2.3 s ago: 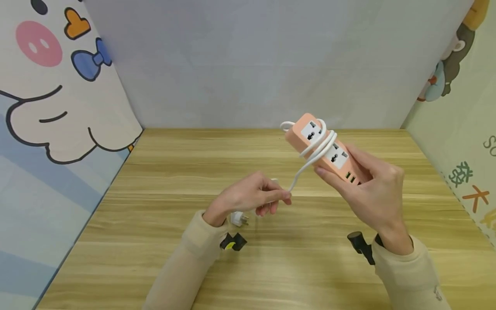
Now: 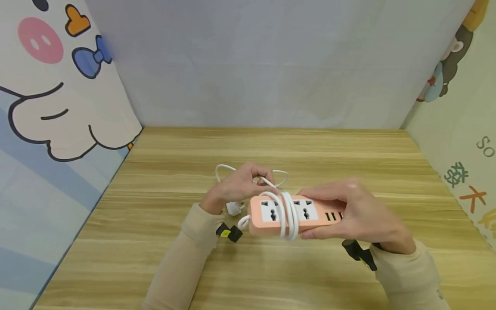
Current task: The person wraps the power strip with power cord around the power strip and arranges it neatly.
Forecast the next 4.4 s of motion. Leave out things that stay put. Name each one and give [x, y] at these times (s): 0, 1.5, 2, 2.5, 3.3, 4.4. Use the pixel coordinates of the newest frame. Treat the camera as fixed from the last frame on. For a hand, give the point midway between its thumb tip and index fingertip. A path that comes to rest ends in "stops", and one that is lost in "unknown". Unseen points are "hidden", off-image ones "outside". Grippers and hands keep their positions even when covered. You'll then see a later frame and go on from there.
pink power strip with white cord: [298, 214] [292, 212] [291, 206] [293, 195] [291, 187] [316, 154]
left hand: [269, 191] [279, 192] [281, 193] [279, 191] [281, 189] [293, 194]
right hand: [293, 215] [288, 216] [290, 212] [287, 201] [283, 190] [312, 158]

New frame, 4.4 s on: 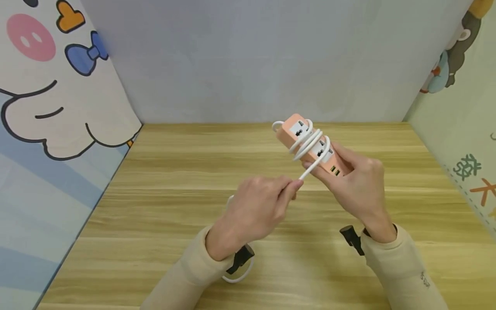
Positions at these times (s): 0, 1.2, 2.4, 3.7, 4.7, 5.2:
pink power strip with white cord: [315, 149] [321, 151] [317, 165] [316, 193] [300, 211] [296, 212]
left hand: [291, 191] [284, 183] [274, 187] [267, 171] [268, 168] [268, 167]
right hand: [311, 154] [317, 153] [313, 166] [311, 194] [293, 211] [289, 213]

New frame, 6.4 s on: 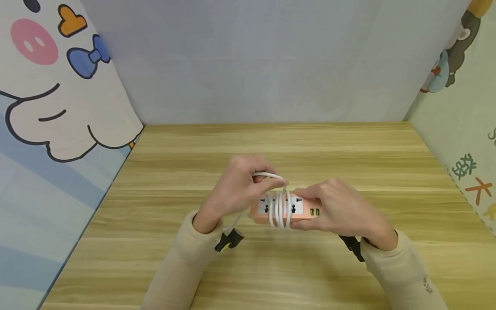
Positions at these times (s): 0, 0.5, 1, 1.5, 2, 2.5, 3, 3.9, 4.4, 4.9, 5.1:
pink power strip with white cord: [289, 209] [294, 196] [299, 178] [312, 157] [316, 152] [321, 150] [326, 148] [320, 171] [319, 189] [315, 204] [313, 209]
left hand: [278, 182] [284, 186] [282, 187] [295, 189] [298, 187] [299, 187] [287, 186] [267, 185] [257, 184] [254, 181] [253, 181]
right hand: [286, 214] [289, 204] [291, 185] [305, 165] [311, 159] [317, 155] [323, 154] [317, 176] [315, 190] [310, 202] [308, 205]

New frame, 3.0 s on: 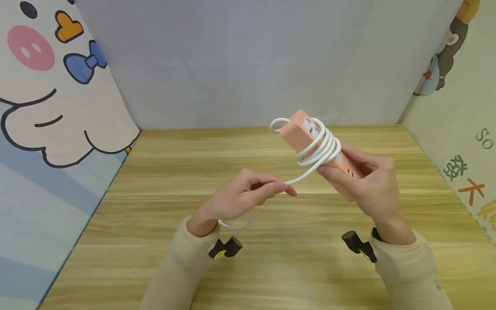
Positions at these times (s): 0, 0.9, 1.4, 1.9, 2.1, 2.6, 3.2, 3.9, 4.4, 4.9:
pink power strip with white cord: [321, 151] [316, 174] [315, 191] [311, 206] [309, 211] [303, 216] [297, 217] [292, 213] [291, 209] [291, 201]
left hand: [283, 189] [264, 188] [254, 187] [251, 184] [250, 184] [251, 181] [255, 177] [258, 179] [263, 181] [266, 180]
right hand: [318, 157] [313, 178] [311, 193] [306, 204] [304, 207] [297, 212] [292, 215] [287, 214] [288, 214] [288, 206]

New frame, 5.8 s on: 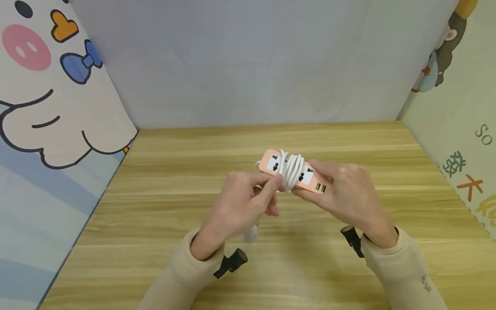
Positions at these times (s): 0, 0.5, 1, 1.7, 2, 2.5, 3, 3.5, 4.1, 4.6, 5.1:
pink power strip with white cord: [296, 173] [305, 160] [308, 159] [317, 152] [319, 151] [317, 159] [316, 171] [314, 188] [307, 222] [303, 234] [299, 241]
left hand: [279, 187] [287, 195] [280, 192] [287, 197] [291, 198] [275, 194] [264, 189] [261, 192] [257, 213] stops
right hand: [293, 181] [299, 167] [305, 166] [313, 159] [314, 158] [314, 164] [312, 172] [308, 187] [300, 219] [296, 230] [293, 239]

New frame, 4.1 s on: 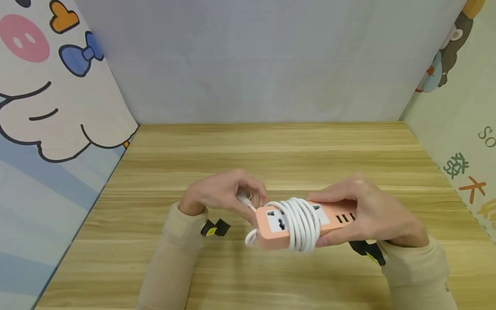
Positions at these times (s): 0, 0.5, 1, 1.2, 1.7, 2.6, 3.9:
pink power strip with white cord: [309, 222] [305, 233] [301, 241] [298, 245] [289, 238] [287, 212] [275, 197]
left hand: [259, 212] [257, 214] [257, 213] [258, 213] [262, 209] [265, 190] [265, 190]
right hand: [303, 218] [298, 229] [295, 239] [294, 244] [287, 241] [283, 214] [271, 197]

